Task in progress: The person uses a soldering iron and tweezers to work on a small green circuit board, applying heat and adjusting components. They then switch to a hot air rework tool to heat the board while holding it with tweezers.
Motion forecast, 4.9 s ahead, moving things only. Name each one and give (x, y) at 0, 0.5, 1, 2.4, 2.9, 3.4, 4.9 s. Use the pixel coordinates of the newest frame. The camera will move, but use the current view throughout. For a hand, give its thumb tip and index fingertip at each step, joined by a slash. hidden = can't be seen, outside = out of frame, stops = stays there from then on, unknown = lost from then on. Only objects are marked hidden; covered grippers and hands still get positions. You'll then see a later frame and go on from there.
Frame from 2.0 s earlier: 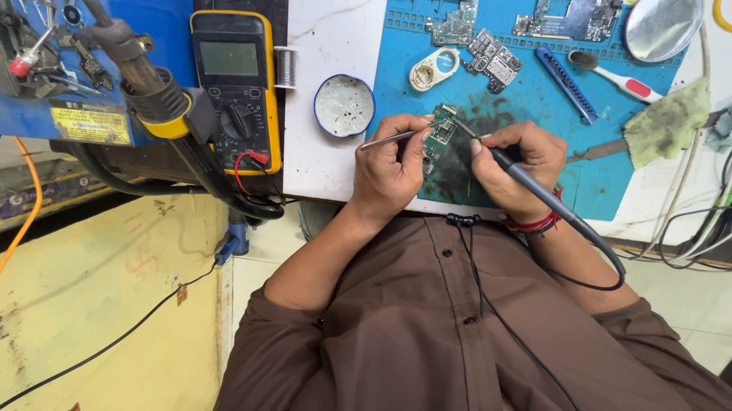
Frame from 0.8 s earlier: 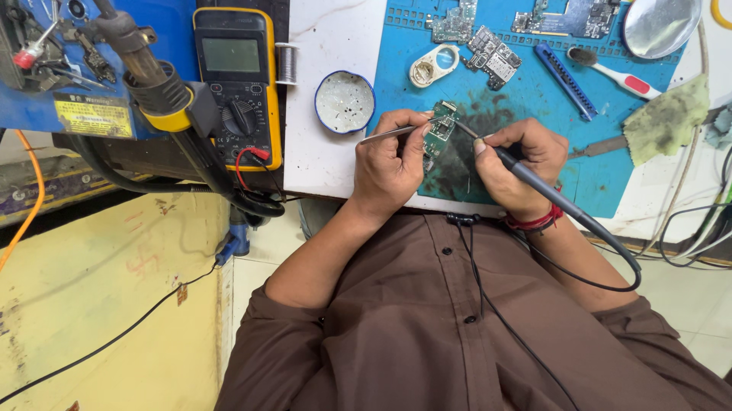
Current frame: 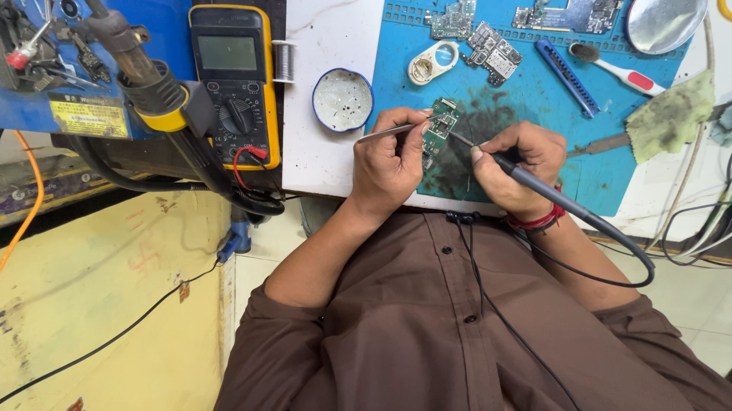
gray soldering iron: (538, 185) (536, 189) (530, 188) (526, 182) (460, 167) (481, 167) (523, 182)
metal tweezers: (396, 130) (396, 131) (397, 130) (390, 128) (363, 132) (368, 129) (396, 126)
long green circuit board: (436, 134) (436, 135) (437, 133) (433, 138) (434, 147) (452, 134) (453, 125)
left hand: (424, 123)/(419, 115) (424, 124)/(419, 116) (425, 124)/(420, 117) (419, 127)/(413, 115) (388, 128)/(377, 113) (402, 124)/(394, 111) (425, 121)/(421, 115)
right hand: (479, 149)/(491, 151) (473, 157)/(484, 156) (467, 154)/(479, 153) (483, 139)/(484, 129) (419, 164)/(455, 112) (455, 153)/(465, 121) (474, 145)/(485, 140)

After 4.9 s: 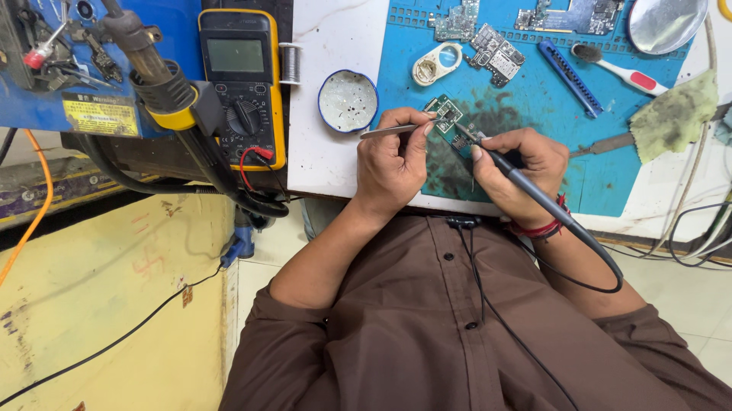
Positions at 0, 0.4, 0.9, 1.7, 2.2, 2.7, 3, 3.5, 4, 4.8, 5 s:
gray soldering iron: (526, 184) (526, 184) (526, 184) (516, 192) stops

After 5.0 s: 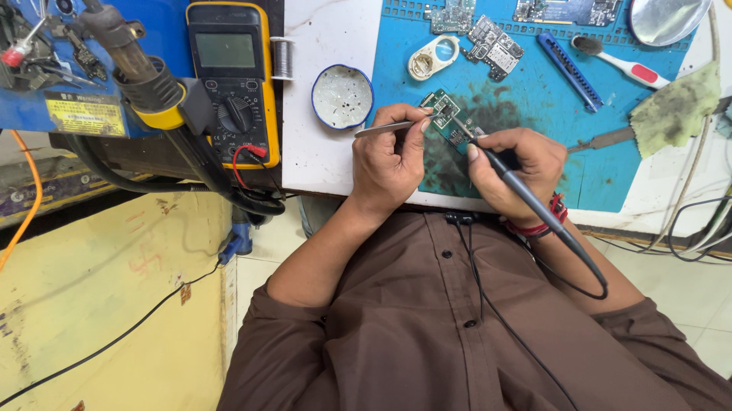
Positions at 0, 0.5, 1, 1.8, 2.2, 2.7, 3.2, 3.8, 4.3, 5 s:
gray soldering iron: (518, 187) (479, 159) (495, 180) (493, 145) (493, 140) (525, 183) (520, 183) stops
metal tweezers: (397, 126) (372, 125) (374, 132) (387, 137) (389, 137) (392, 138) stops
long green circuit board: (454, 122) (447, 121) (465, 117) (464, 109) (466, 101) (474, 94) stops
circuit board with silver shields: (494, 47) (494, 47) (494, 47) (489, 36) (482, 26) stops
small gray-green circuit board: (452, 14) (452, 14) (452, 14) (442, 19) (434, 16) stops
left hand: (424, 120)/(420, 114) (402, 120)/(393, 109) (401, 130)/(392, 119) (412, 131)/(404, 124) (416, 132)/(409, 124) (417, 131)/(413, 125) stops
right hand: (475, 147)/(486, 141) (444, 148)/(458, 107) (467, 144)/(475, 122) (479, 117)/(474, 101) (477, 115)/(474, 95) (477, 147)/(487, 141) (470, 148)/(478, 140) stops

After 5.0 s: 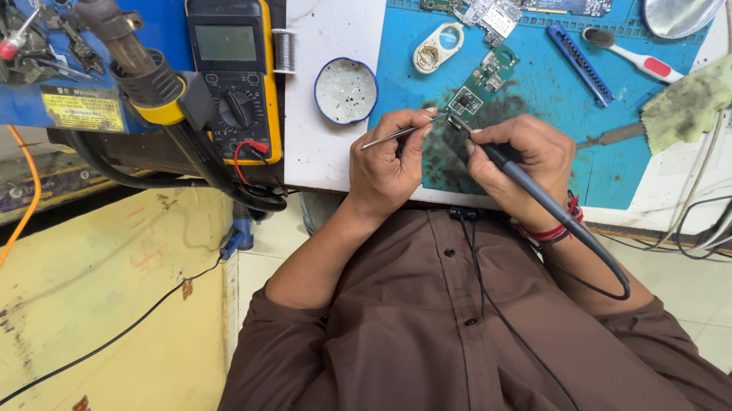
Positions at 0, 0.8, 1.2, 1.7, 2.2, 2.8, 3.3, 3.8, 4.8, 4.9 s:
gray soldering iron: (524, 179) (525, 180) (531, 178) (533, 181) (538, 178) stops
right hand: (477, 148)/(480, 136) (477, 149)/(480, 138) (483, 141)/(490, 134) (483, 142)/(495, 137) (484, 136)/(494, 134) stops

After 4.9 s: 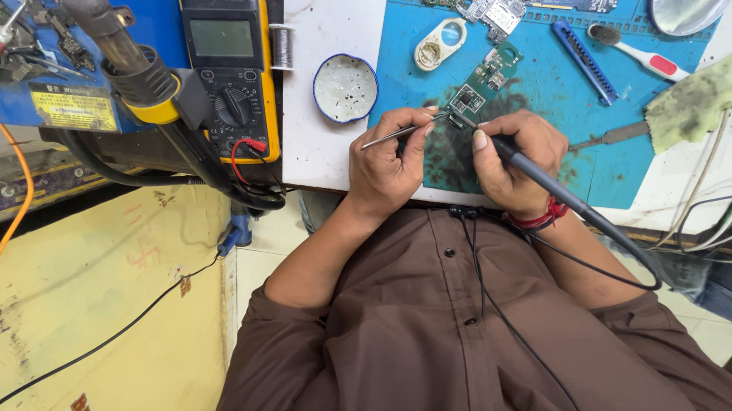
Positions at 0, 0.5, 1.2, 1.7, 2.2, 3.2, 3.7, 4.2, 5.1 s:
gray soldering iron: (540, 175) (541, 174) (537, 174) (544, 183) (552, 169) (539, 165) (557, 162) stops
metal tweezers: (401, 132) (401, 132) (400, 132) (401, 130) (358, 154) (311, 116) (379, 135) (405, 127) (399, 128)
left hand: (428, 125)/(422, 118) (428, 124)/(421, 117) (427, 124)/(420, 117) (426, 125)/(422, 116) (388, 142)/(380, 123) (338, 102)/(336, 92) (409, 127)/(408, 117) (433, 122)/(430, 113) (428, 122)/(426, 112)
right hand: (479, 132)/(488, 131) (479, 133)/(488, 133) (478, 133)/(486, 132) (477, 134)/(486, 133) (488, 128)/(496, 123) (477, 128)/(487, 120) (490, 121)/(502, 115) (488, 125)/(500, 124) (489, 127)/(501, 125)

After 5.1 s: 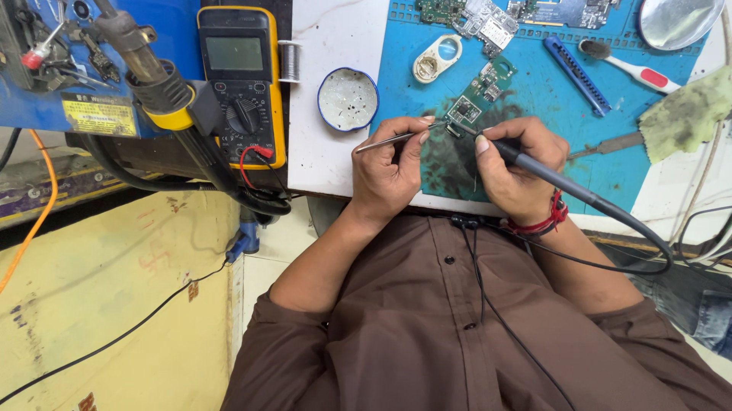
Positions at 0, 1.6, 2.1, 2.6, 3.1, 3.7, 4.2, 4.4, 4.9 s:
gray soldering iron: (547, 174) (544, 174) (538, 174) (536, 174) (538, 174) (536, 174) (536, 175) (538, 174) (542, 159)
right hand: (483, 137)/(494, 136) (480, 138)/(492, 137) (476, 138)/(487, 133) (476, 138)/(485, 134) (476, 137)/(487, 133) (476, 138)/(484, 133) (477, 138)/(484, 134) (480, 135)/(489, 131) (528, 119)/(527, 97)

